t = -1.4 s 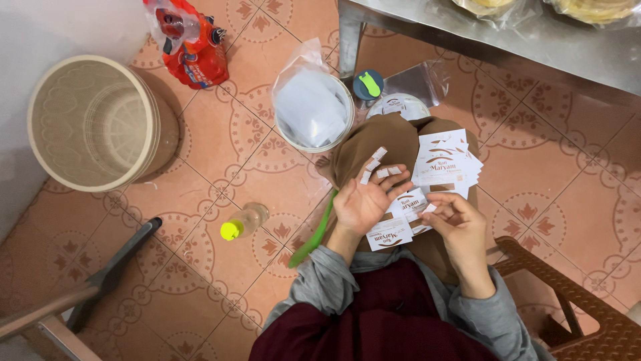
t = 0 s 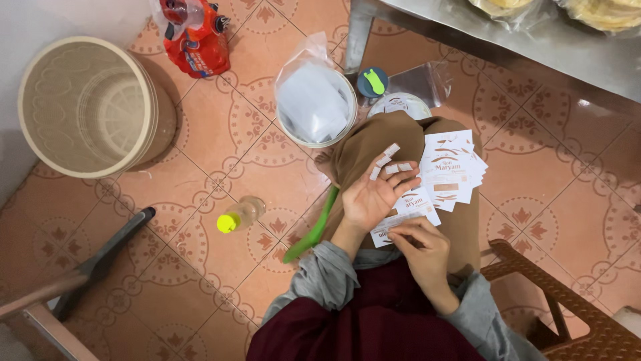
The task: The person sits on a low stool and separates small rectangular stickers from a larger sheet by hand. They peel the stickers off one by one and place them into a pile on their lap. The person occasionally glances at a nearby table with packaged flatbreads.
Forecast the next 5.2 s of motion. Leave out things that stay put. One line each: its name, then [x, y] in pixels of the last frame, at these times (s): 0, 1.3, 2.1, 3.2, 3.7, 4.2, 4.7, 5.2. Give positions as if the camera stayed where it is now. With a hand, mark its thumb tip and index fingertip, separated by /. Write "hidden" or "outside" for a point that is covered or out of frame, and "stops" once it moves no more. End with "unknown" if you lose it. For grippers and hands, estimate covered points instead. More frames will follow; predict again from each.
white printed label card: [389, 231] [389, 231] [389, 231] [388, 232] [426, 210] [478, 178] [447, 188] [447, 188]
small white sticker: [405, 166] [412, 173] [413, 172] [401, 167] [406, 173] [403, 165] [409, 167] [417, 175]
small white sticker: [392, 169] [398, 175] [399, 173] [389, 169] [394, 175] [392, 168] [396, 171] [402, 178]
small white sticker: [392, 149] [401, 156] [400, 155] [389, 149] [391, 154] [389, 147] [394, 150] [403, 156]
small white sticker: [383, 160] [390, 166] [391, 165] [380, 161] [384, 165] [382, 159] [386, 161] [394, 167]
left hand: [363, 173]/[394, 148] [372, 182]/[405, 153] [376, 181]/[405, 153] [361, 174]/[391, 148] [357, 182]/[396, 151] [358, 172]/[391, 147] [366, 173]/[398, 147] [375, 180]/[405, 153]
right hand: [392, 233]/[393, 229] [389, 227]/[386, 227] [386, 221]/[395, 225] [399, 245]/[407, 225] [447, 220]/[440, 216] [487, 187]/[494, 181] [487, 184]/[488, 179] [426, 180]/[430, 162]

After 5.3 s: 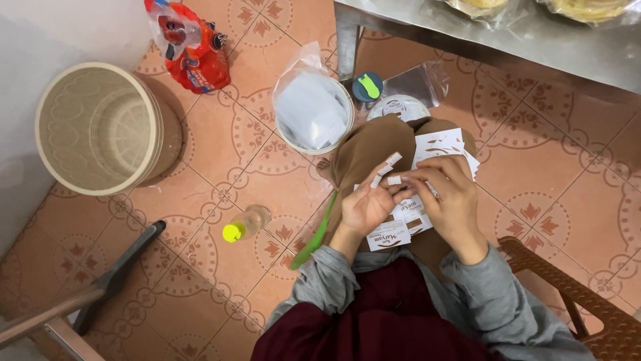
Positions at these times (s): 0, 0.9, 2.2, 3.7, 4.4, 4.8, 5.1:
white printed label card: [388, 233] [388, 233] [388, 233] [388, 233] [388, 233] [385, 234] [436, 218]
small white sticker: [408, 178] [422, 214] hidden hidden hidden hidden hidden
small white sticker: [394, 180] [385, 172] [387, 172] [385, 170] [386, 172] [382, 170] [378, 168]
small white sticker: [394, 158] [383, 154] [386, 154] [382, 153] [384, 153] [378, 151] [373, 148]
small white sticker: [385, 169] [375, 166] [378, 166] [375, 164] [377, 165] [371, 164] [366, 161]
small white sticker: [376, 182] [369, 178] [370, 178] [368, 177] [369, 178] [365, 176] [361, 174]
left hand: [365, 181]/[397, 154] [356, 179]/[385, 149] [360, 179]/[389, 150] [356, 177]/[385, 149] [357, 180]/[386, 150] [350, 177]/[382, 148] [346, 175]/[376, 146]
right hand: [413, 179]/[412, 170] [419, 220]/[417, 204] [384, 229]/[389, 227] [405, 243]/[407, 224] [396, 231]/[401, 207] [392, 234]/[402, 211] [453, 215]/[454, 205]

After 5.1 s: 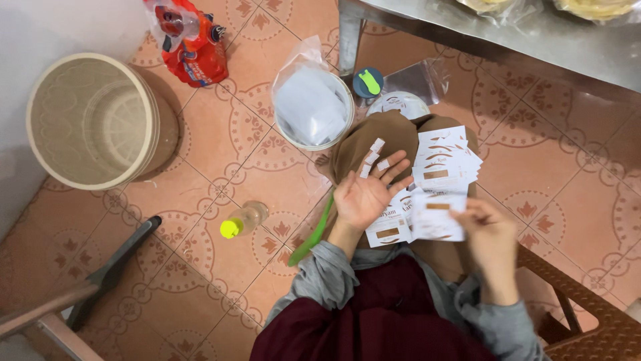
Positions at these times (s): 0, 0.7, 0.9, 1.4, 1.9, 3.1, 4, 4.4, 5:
white printed label card: [439, 217] [438, 202] [437, 197] [436, 179] stops
small white sticker: [383, 164] [397, 174] [403, 182] [416, 205] hidden hidden hidden hidden hidden
small white sticker: [378, 144] [391, 145] [395, 147] [388, 148] [390, 150] [390, 148] [385, 148] [383, 147] [372, 145]
small white sticker: [371, 157] [385, 159] [388, 162] [382, 162] [383, 163] [382, 161] [378, 161] [376, 160] [367, 159]
small white sticker: [365, 170] [378, 173] [381, 175] [374, 175] [375, 177] [375, 176] [371, 174] [370, 174] [362, 172]
left hand: [350, 171]/[380, 143] [367, 177]/[391, 147] [370, 177]/[395, 151] [361, 174]/[391, 143] [365, 176]/[393, 145] [363, 177]/[392, 145] [356, 176]/[389, 146] [354, 175]/[387, 146] [344, 173]/[375, 144]
right hand: [456, 214]/[456, 204] [434, 180]/[437, 169] [399, 178]/[396, 167] [419, 210]/[418, 200] [399, 228]/[396, 216] [408, 235]/[410, 219] [404, 236]/[402, 215] [404, 250]/[400, 216] [405, 235]/[406, 215]

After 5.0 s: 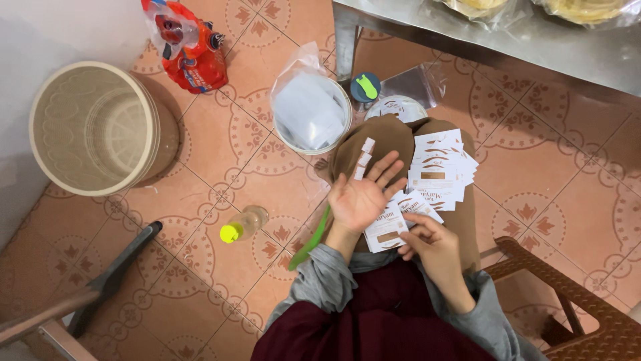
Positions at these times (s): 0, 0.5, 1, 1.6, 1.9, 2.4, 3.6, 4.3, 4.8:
white printed label card: [387, 230] [474, 180] [458, 180] [442, 183] stops
small white sticker: [369, 145] [375, 146] [382, 148] [395, 161] [398, 180] [401, 208] hidden hidden hidden
small white sticker: [364, 159] [370, 159] [375, 161] [384, 169] [388, 175] [375, 162] [355, 157] stops
small white sticker: [359, 172] [363, 173] [368, 173] [374, 178] [377, 181] [366, 174] [351, 171] stops
left hand: [340, 173]/[371, 144] [350, 172]/[378, 144] [359, 175]/[385, 144] [370, 182]/[397, 159] [372, 184]/[400, 167] [354, 172]/[387, 146] [325, 167]/[363, 140] stops
right hand: [403, 235]/[403, 215] [483, 194]/[495, 181] [482, 183]/[475, 190] [431, 185]/[437, 165] [406, 172]/[405, 164] [406, 213]/[405, 206] [378, 228]/[367, 226] [376, 220]/[366, 202] [381, 225]/[375, 221]

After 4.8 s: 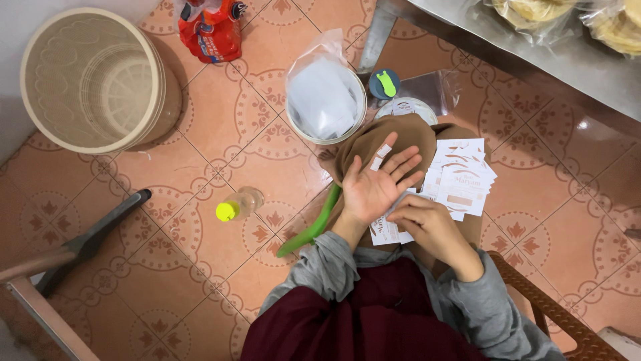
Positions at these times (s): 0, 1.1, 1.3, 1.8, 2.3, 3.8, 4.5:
small white sticker: [384, 150] [370, 151] [370, 148] [382, 141] stops
small white sticker: [377, 163] [364, 164] [364, 161] [375, 154] stops
left hand: [355, 156]/[394, 135] [343, 157]/[378, 136] [341, 153]/[377, 131] [355, 143]/[391, 126] [355, 140]/[391, 123] stops
right hand: [395, 222]/[390, 217] [385, 201]/[391, 191] [391, 210]/[395, 192] [394, 212]/[404, 186] [387, 206]/[398, 186] [386, 206]/[398, 187] [392, 202]/[403, 188]

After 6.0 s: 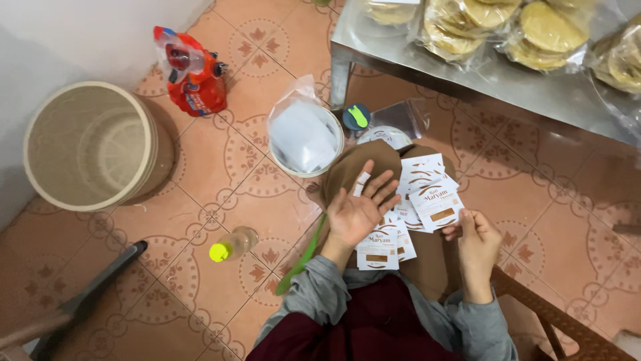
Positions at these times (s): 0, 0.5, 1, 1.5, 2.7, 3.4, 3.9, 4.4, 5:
white printed label card: [437, 205] [426, 213] [426, 213] [426, 213] [426, 213] [426, 213] hidden hidden hidden
white printed label card: [378, 247] [378, 247] [378, 247] [378, 247] [378, 247] [442, 237] [432, 216] stops
small white sticker: [363, 178] [373, 186] hidden hidden hidden hidden hidden hidden hidden
small white sticker: [358, 190] [364, 196] [364, 202] [364, 205] [364, 205] [365, 200] [367, 204] hidden hidden
left hand: [340, 189]/[371, 162] [346, 192]/[386, 175] [346, 188]/[390, 184] [346, 191]/[393, 185] [346, 192]/[390, 186] [347, 189]/[390, 182] [350, 190]/[395, 187] [348, 189]/[391, 181] [353, 191]/[391, 176]
right hand: [465, 211]/[454, 216] [427, 207]/[436, 195] [385, 209]/[386, 203] [393, 257]/[394, 252] [398, 252]/[403, 240] [464, 232]/[471, 219] [432, 218]/[438, 207] [388, 222]/[389, 215] [393, 271]/[391, 267]

